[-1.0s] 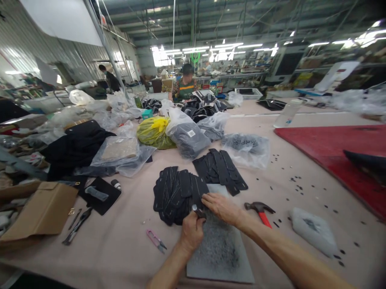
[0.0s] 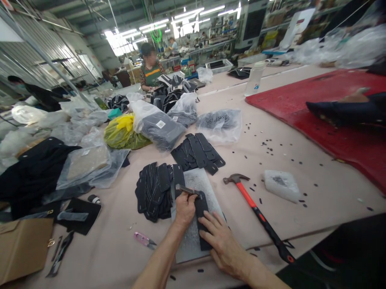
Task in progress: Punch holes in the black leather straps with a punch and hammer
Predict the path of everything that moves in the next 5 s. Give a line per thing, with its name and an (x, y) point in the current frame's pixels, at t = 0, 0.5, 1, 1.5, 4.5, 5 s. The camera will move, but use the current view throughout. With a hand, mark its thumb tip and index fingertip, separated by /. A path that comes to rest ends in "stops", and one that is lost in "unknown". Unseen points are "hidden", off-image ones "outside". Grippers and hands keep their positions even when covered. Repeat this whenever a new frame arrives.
metal hole punch: (188, 190) (189, 192) (193, 191) (197, 194) hidden (187, 190)
orange and black claw hammer: (256, 212) (256, 212) (256, 212) (254, 207) hidden (253, 202)
right hand: (219, 253)/(199, 235) (219, 250)/(200, 236) (216, 249)/(199, 234) (251, 211)/(251, 205) unknown

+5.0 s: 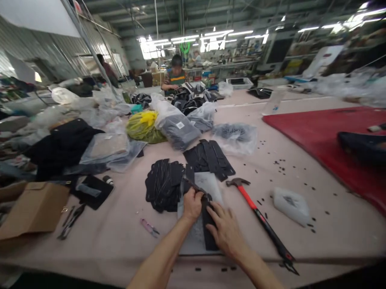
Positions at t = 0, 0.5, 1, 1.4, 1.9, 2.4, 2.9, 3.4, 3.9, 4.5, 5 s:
metal hole punch: (196, 188) (194, 194) (193, 192) (190, 191) (196, 193) (196, 193) (199, 194) (202, 194) stops
orange and black claw hammer: (258, 214) (258, 214) (258, 214) (258, 214) (258, 214) (258, 214) (258, 214) (253, 212) (266, 192) (257, 203) (263, 203)
black leather strap: (209, 221) (209, 220) (207, 203) (203, 192) (201, 187) stops
left hand: (200, 192)/(203, 192) (198, 199)/(202, 198) (200, 198)/(203, 197) (198, 197)/(201, 196) (201, 199)/(206, 196) stops
right hand: (210, 223)/(205, 207) (212, 251)/(208, 217) (210, 202)/(205, 187) (209, 210)/(206, 193) (210, 207)/(207, 193) (211, 206)/(207, 193) (211, 206)/(208, 192) (254, 212)/(253, 211) (261, 199)/(263, 211) (258, 207)/(268, 216) (262, 206)/(268, 221)

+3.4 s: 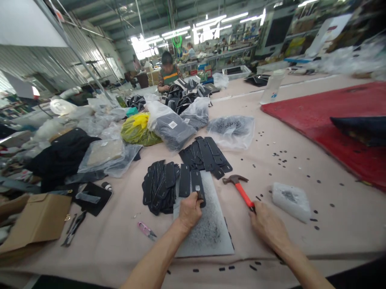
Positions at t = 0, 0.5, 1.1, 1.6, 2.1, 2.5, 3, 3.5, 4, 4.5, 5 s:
metal hole punch: (198, 193) (201, 193) (201, 194) (201, 194) (196, 193) (179, 192) (177, 197) (178, 197) (178, 197) (180, 199) (176, 199)
orange and black claw hammer: (253, 210) (259, 190) (248, 205) (260, 201) (257, 215) stops
black leather strap: (197, 186) (197, 186) (197, 186) (197, 186) (197, 185) (198, 188) (199, 189) (207, 181) (200, 154) (201, 152) hidden
black leather strap: (185, 181) (185, 181) (185, 181) (185, 181) (185, 181) (185, 181) (185, 181) (185, 181) (185, 181) (190, 175) (211, 197)
left hand: (199, 200)/(202, 198) (198, 200)/(201, 198) (199, 200)/(201, 199) (198, 199)/(201, 198) (198, 199)/(201, 197) (186, 195)/(188, 195) (181, 200)/(186, 198) stops
right hand: (253, 210)/(253, 208) (250, 199)/(254, 212) (243, 210)/(256, 219) (256, 206)/(264, 220) (209, 206)/(205, 194) (206, 208)/(203, 195) (204, 194)/(207, 181) (209, 190)/(212, 184) (196, 162)/(204, 153) (192, 182)/(193, 171) (213, 202)/(217, 194)

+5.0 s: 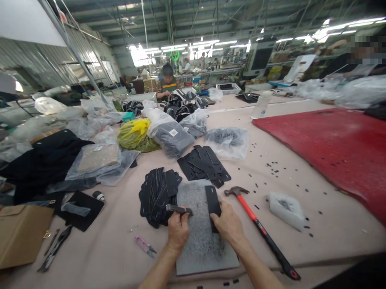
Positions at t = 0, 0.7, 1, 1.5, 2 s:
metal hole punch: (179, 210) (178, 210) (183, 205) (194, 201) (197, 201)
black leather strap: (213, 207) (212, 209) (209, 223) (209, 233) (206, 230)
left hand: (186, 212)/(188, 210) (186, 215)/(186, 212) (190, 210)/(192, 207) (196, 206)/(200, 205) (201, 205)/(205, 204)
right hand: (216, 212)/(219, 204) (210, 209)/(214, 194) (207, 227)/(209, 210) (211, 254)/(208, 225) (207, 244)/(205, 220)

